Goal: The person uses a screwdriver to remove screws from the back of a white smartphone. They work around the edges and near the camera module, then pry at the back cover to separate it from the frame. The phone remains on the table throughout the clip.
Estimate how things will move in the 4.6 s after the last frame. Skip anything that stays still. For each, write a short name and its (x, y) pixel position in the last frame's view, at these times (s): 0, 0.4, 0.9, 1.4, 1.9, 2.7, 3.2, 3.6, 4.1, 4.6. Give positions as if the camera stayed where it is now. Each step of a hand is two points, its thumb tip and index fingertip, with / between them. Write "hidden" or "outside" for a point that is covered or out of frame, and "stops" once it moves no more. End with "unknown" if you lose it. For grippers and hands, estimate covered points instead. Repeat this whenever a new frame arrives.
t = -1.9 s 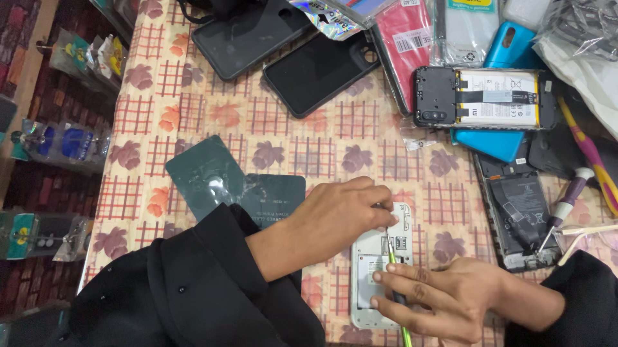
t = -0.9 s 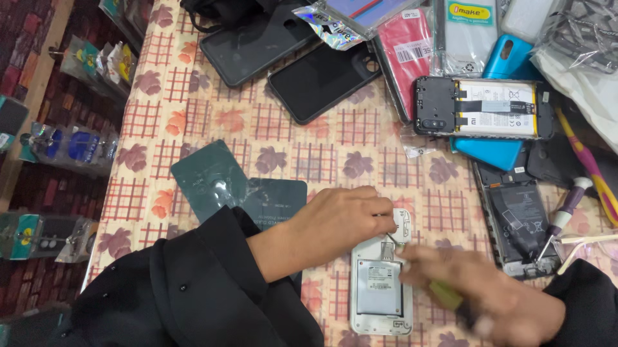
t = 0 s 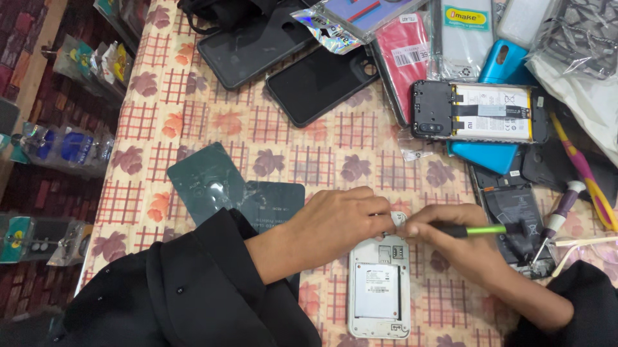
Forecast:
green and black screwdriver: (464, 231) (460, 221) (474, 258) (447, 315) (439, 332) (442, 335) (438, 337) (443, 339) (413, 308) (386, 280)
white smartphone: (379, 274) (385, 271) (383, 272) (375, 274) (380, 275) (379, 278) (378, 278) (380, 279) (376, 288) (376, 288)
left hand: (371, 232)/(388, 223) (374, 233)/(386, 227) (366, 231)/(389, 227) (366, 234)/(387, 231) (367, 236)/(381, 232) (371, 238)/(387, 230) (367, 237)/(385, 231) (373, 238)/(376, 237) (390, 250)/(376, 245) (388, 233)/(385, 226)
right hand: (411, 232)/(406, 233) (413, 217)/(404, 222) (420, 247)/(423, 254) (385, 276)/(406, 269) (381, 277)/(405, 275) (381, 278)/(404, 274) (381, 277)/(402, 270) (383, 281)/(407, 275) (400, 317)/(419, 322) (379, 314)/(400, 302)

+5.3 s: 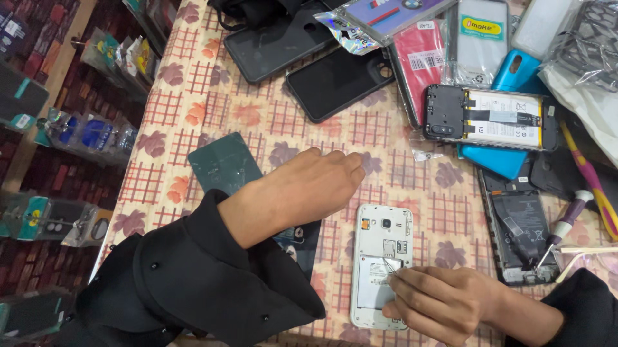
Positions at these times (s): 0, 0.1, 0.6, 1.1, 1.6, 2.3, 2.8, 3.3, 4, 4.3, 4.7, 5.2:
green and black screwdriver: (390, 268) (391, 267) (480, 264) (487, 243) (458, 253) (487, 231) (468, 270) (439, 299) (438, 305) (437, 306) (429, 302) (411, 307)
left hand: (339, 187)/(354, 169) (340, 185)/(355, 168) (380, 228)/(390, 218) (378, 228)/(390, 216) (388, 236)/(389, 220) (379, 228)/(391, 214) (378, 228)/(388, 217) (383, 242)/(393, 215) (409, 209)/(403, 208) (390, 207)/(396, 200) (377, 199)/(385, 195) (380, 210)/(383, 206)
right hand: (387, 299)/(410, 297) (388, 300)/(402, 290) (427, 243)/(443, 233) (434, 222)/(444, 219) (405, 222)/(420, 223) (434, 207)/(441, 213) (417, 227)/(427, 227) (393, 249)/(414, 247) (392, 257)/(410, 257) (403, 258)/(401, 256) (391, 279)/(397, 273) (385, 299)/(399, 298)

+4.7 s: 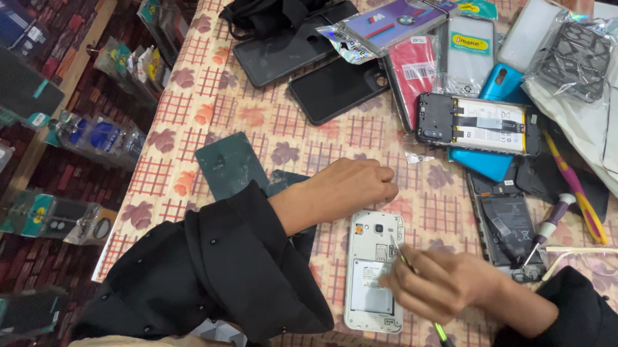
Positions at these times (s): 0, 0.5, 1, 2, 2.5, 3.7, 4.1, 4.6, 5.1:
green and black screwdriver: (423, 294) (405, 299) (373, 297) (472, 219) (447, 237) (449, 276) stops
white smartphone: (374, 271) (374, 271) (374, 271) (388, 227) (386, 221) (383, 220) stops
left hand: (374, 199)/(382, 194) (377, 208)/(379, 205) (331, 191)/(340, 181) (376, 276)/(394, 186) (376, 272)/(391, 182) stops
right hand: (387, 273)/(393, 267) (381, 292)/(394, 290) (371, 337)/(371, 317) (438, 244)/(486, 182) (424, 253)/(499, 232) (420, 285)/(428, 263) (429, 288)/(427, 273) (435, 293)/(432, 276) (439, 285)/(473, 274)

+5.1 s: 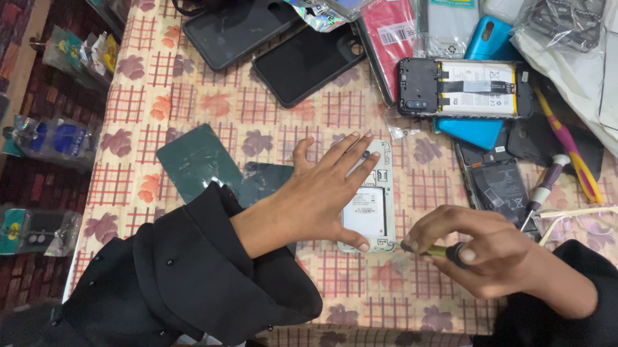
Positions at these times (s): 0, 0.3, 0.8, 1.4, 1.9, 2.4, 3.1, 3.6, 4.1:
green and black screwdriver: (433, 251) (435, 247) (424, 259) (429, 246) (431, 244) (435, 246) (428, 247) (423, 256) (422, 243)
right hand: (426, 260)/(458, 249) (421, 257)/(440, 248) (415, 278)/(446, 263) (417, 260)/(449, 243) (420, 266)/(462, 240) (418, 255)/(455, 239) (424, 267)/(446, 248) (427, 264)/(438, 262) (417, 258)/(453, 237)

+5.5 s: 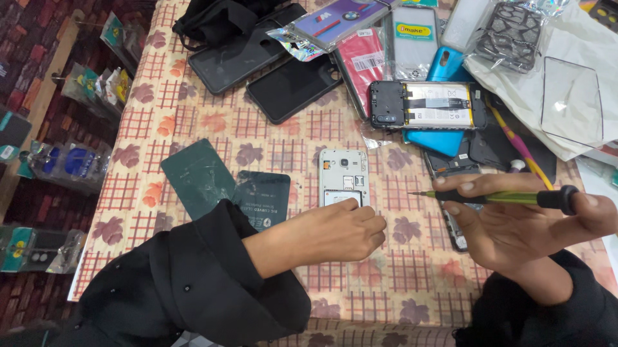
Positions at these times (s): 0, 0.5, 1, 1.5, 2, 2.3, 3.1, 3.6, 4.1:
green and black screwdriver: (492, 198) (490, 198) (466, 196) (410, 218) (407, 229) (421, 232) (420, 250) (392, 251) (391, 243)
left hand: (366, 238)/(364, 234) (373, 238)/(380, 225) (311, 183)/(316, 166) (292, 174)/(294, 165) (301, 176)/(300, 172) (322, 203)/(331, 169) (351, 247)/(357, 177) stops
right hand: (454, 202)/(563, 197) (452, 201)/(560, 202) (437, 198)/(523, 190) (396, 232)/(436, 208) (393, 239)/(428, 223) (447, 232)/(412, 223) (477, 247)/(415, 247) (385, 262)/(419, 245) (386, 267)/(423, 237)

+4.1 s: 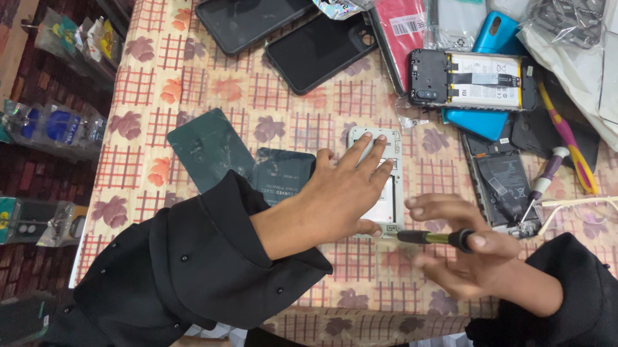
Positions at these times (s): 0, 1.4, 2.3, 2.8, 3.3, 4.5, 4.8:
green and black screwdriver: (429, 238) (439, 245) (432, 230) (431, 241) (443, 226) (467, 170) (462, 178)
left hand: (372, 233)/(387, 160) (372, 234)/(387, 160) (370, 236)/(386, 160) (371, 235)/(385, 160) (370, 233)/(387, 159) (374, 226)/(381, 195) (324, 163)/(328, 141)
right hand: (417, 260)/(474, 237) (420, 266)/(480, 244) (429, 256)/(423, 235) (416, 246)/(460, 222) (432, 236)/(497, 219) (447, 185)/(529, 155) (445, 195)/(519, 163)

